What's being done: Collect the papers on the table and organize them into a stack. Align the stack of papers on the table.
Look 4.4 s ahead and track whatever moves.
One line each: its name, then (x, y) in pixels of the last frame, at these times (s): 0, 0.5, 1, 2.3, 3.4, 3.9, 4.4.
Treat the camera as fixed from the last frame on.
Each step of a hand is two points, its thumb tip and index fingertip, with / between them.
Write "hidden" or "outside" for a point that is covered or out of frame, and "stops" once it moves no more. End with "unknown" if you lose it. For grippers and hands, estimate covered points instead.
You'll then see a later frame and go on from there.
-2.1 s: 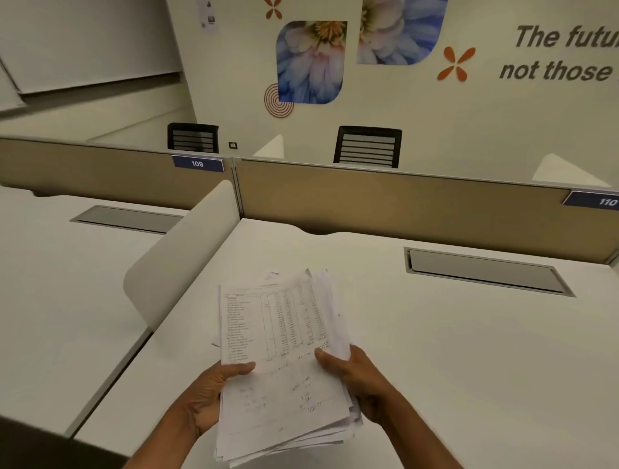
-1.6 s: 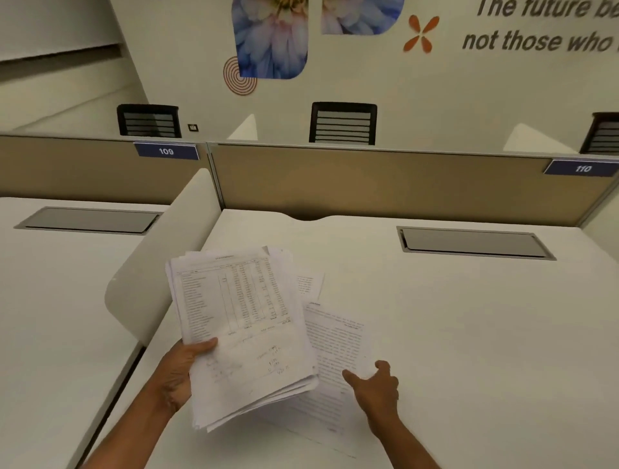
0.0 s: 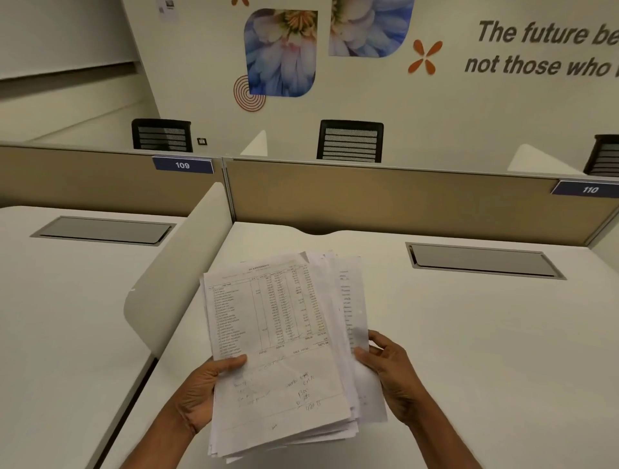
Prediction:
stack of printed papers: (279, 354) (271, 360) (243, 329) (240, 302) (414, 312) (436, 319) (432, 319)
printed text sheet: (312, 309) (312, 309) (312, 309) (293, 322) (512, 290) hidden hidden
left hand: (252, 367)/(255, 346) (242, 369)/(246, 350) (219, 336)/(220, 318) (221, 311)/(223, 295) (387, 315)/(374, 300) (404, 319)/(396, 301) (411, 325)/(400, 306)
right hand: (356, 352)/(352, 334) (316, 341)/(313, 328) (318, 338)/(327, 335) (308, 351)/(310, 347) (489, 323)/(475, 317) (495, 315)/(478, 310) (463, 329)/(461, 315)

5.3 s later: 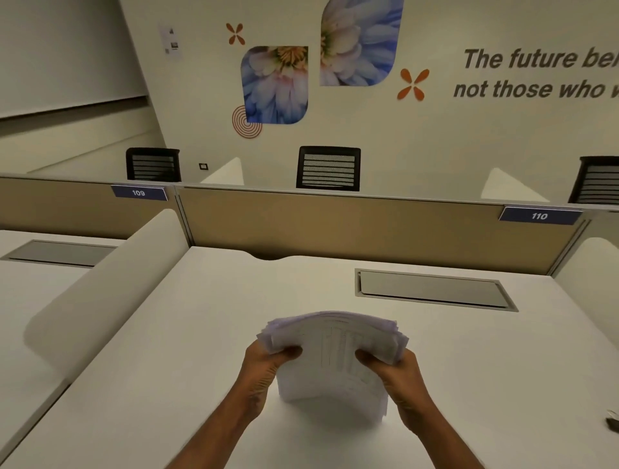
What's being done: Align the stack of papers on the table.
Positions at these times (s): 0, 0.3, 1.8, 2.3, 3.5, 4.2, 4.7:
stack of printed papers: (333, 365) (334, 357) (338, 362) (355, 334) (343, 373) stops
left hand: (305, 353)/(297, 329) (283, 318)/(301, 320) (312, 358)/(312, 346) (310, 363)/(309, 349) (297, 369)/(294, 351) (281, 326)/(288, 352) (281, 332)/(293, 349)
right hand: (359, 355)/(361, 336) (367, 334)/(361, 325) (365, 342)/(364, 343) (394, 334)/(402, 318) (382, 364)/(383, 355) (413, 327)/(408, 360) (408, 337)/(402, 347)

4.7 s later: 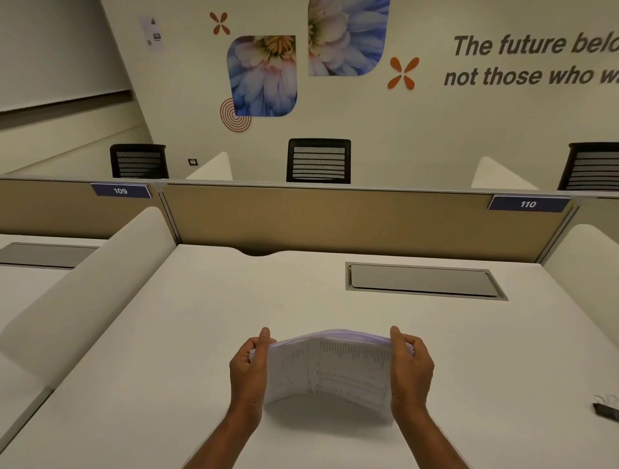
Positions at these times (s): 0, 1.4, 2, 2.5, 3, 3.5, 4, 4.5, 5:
stack of printed papers: (327, 370) (330, 378) (323, 338) (339, 365) (342, 367) (339, 366) (321, 349) (326, 339) (325, 372)
left hand: (266, 331)/(278, 347) (284, 365)/(283, 360) (308, 365)/(306, 343) (312, 366)/(306, 342) (320, 358)/(315, 344) (315, 354)/(314, 351) (294, 359)/(301, 354) (264, 360)/(260, 345) (266, 374)/(267, 363)
right hand: (396, 331)/(390, 341) (350, 352)/(352, 359) (359, 352)/(355, 353) (359, 364)/(360, 352) (363, 351)/(360, 342) (361, 365)/(359, 365) (359, 394)/(356, 377) (364, 368)/(366, 356) (366, 370)/(364, 363)

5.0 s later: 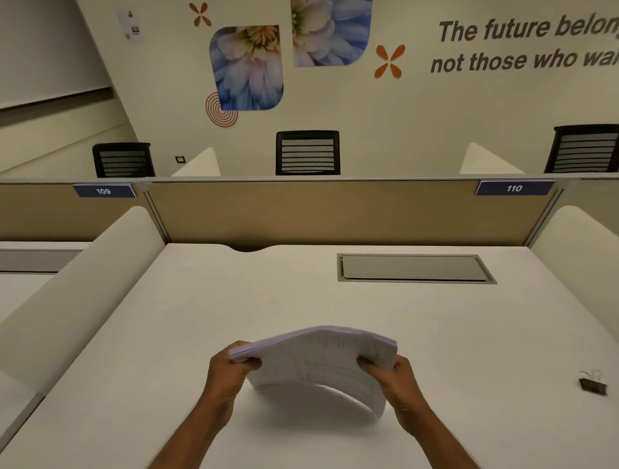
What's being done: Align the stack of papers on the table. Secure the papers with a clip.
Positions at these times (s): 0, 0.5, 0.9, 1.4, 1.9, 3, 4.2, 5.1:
stack of printed papers: (317, 364) (317, 366) (317, 367) (316, 365) (318, 367) (380, 380) (422, 346) (483, 348)
left hand: (258, 368)/(260, 357) (266, 361)/(265, 347) (269, 355)/(266, 343) (272, 360)/(267, 346) (271, 361)/(271, 345) (392, 303)/(391, 312) (428, 282)/(426, 297) (471, 283)/(471, 299)
right hand: (357, 360)/(356, 352) (370, 336)/(357, 345) (371, 332)/(362, 343) (374, 334)/(367, 334) (366, 357)/(362, 351) (411, 319)/(399, 316) (455, 284)/(448, 304) (583, 387)/(585, 386)

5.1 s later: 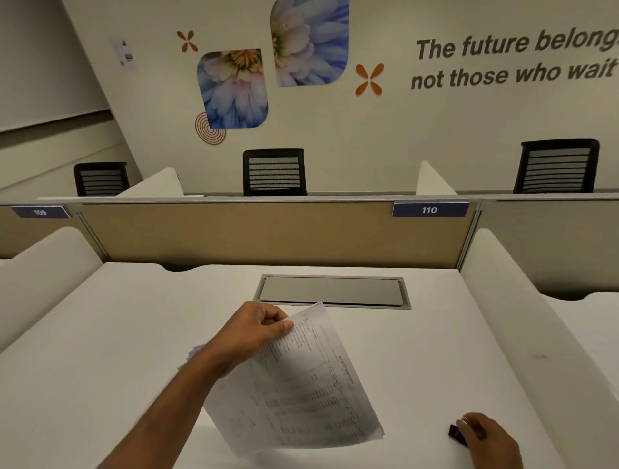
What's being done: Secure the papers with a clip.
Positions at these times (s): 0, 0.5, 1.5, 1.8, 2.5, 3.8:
stack of printed papers: (288, 387) (286, 395) (284, 400) (280, 400) (277, 406) (324, 371)
black binder clip: (459, 434) (431, 417) (314, 316) (311, 327) (307, 333) (308, 287)
left hand: (293, 317)/(295, 333) (293, 319)/(295, 336) (308, 337)/(309, 343) (304, 339)/(306, 343) (302, 344)/(304, 345) (303, 298)/(310, 307)
right hand: (457, 429)/(457, 428) (435, 411)/(434, 414) (310, 305)/(316, 292) (306, 317)/(314, 307) (304, 320)/(318, 312) (374, 414)/(368, 395)

